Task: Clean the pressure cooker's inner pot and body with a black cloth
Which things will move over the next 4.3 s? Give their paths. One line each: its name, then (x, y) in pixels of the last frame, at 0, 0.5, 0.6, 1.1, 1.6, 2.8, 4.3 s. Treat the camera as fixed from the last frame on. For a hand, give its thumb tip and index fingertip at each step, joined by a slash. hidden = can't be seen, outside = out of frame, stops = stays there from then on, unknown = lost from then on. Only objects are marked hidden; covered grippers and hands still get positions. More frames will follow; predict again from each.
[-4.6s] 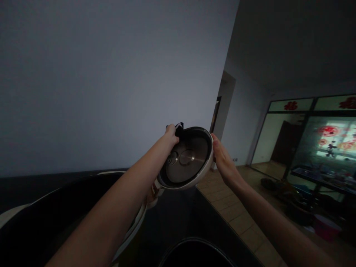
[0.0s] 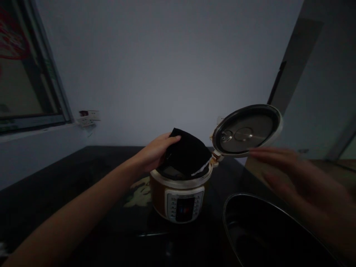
black cloth: (188, 152) (191, 232) (187, 240) (226, 221) (188, 197) (194, 199) (184, 227)
left hand: (183, 139)/(186, 141) (185, 213)/(190, 215) (184, 219)/(189, 221) (159, 174)/(165, 172) (153, 178)/(160, 176) (159, 181)/(164, 176) (161, 183)/(166, 176)
right hand: (265, 177)/(252, 157) (189, 249)/(190, 226) (187, 248)/(187, 229) (212, 226)/(217, 208) (175, 218)/(188, 189) (191, 200)/(206, 187) (179, 229)/(179, 211)

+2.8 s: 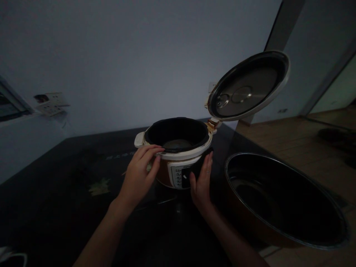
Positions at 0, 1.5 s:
black cloth: (197, 167) (191, 191)
right hand: (195, 168)/(209, 154) (186, 194)/(184, 180)

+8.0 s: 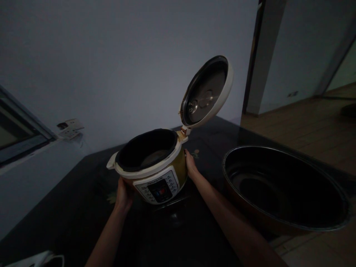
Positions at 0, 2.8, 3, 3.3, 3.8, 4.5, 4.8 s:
black cloth: (185, 154) (184, 155) (185, 163) (184, 150) (183, 152) (182, 156) (187, 165)
right hand: (183, 149)/(182, 148) (185, 152)/(182, 149) (185, 163)/(185, 155) (182, 156)/(184, 145) unknown

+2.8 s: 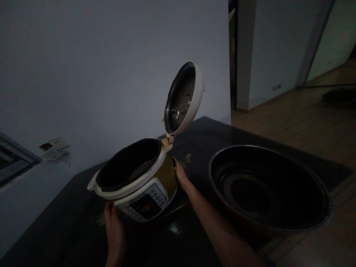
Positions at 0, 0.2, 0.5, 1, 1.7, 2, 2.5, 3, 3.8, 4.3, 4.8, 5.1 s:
black cloth: (174, 162) (173, 171) (169, 158) (168, 161) (168, 165) (177, 173) (144, 207) (109, 213) (106, 205) (115, 211) (130, 224) (134, 219)
gold and white pressure cooker with hinged lid: hidden (138, 182) (137, 181) (138, 181) (138, 183) (138, 183) (138, 182) (121, 192) (118, 195) (116, 201) (115, 205) (117, 206)
right hand: (173, 159)/(171, 156) (173, 172)/(173, 162) (167, 166)/(169, 153) unknown

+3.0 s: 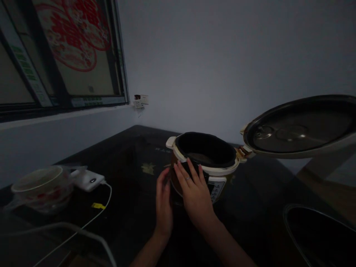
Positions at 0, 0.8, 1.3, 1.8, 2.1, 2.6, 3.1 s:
black cloth: (188, 175) (180, 166) (189, 176) (175, 191) (195, 194) (175, 175) (176, 184)
gold and white pressure cooker with hinged lid: (203, 168) (199, 168) (199, 172) (198, 174) (200, 176) (202, 175) (201, 181)
left hand: (167, 181)/(167, 169) (184, 171)/(173, 157) (195, 186)/(183, 168) (172, 189)/(167, 183) (201, 204)/(189, 185) (177, 179)/(170, 166) (177, 186)/(170, 174)
right hand: (184, 184)/(175, 165) (192, 161)/(199, 168) (201, 168)/(202, 170) (205, 173)/(204, 172) (205, 171)/(203, 171) (207, 174)/(204, 172) (219, 182)/(212, 178)

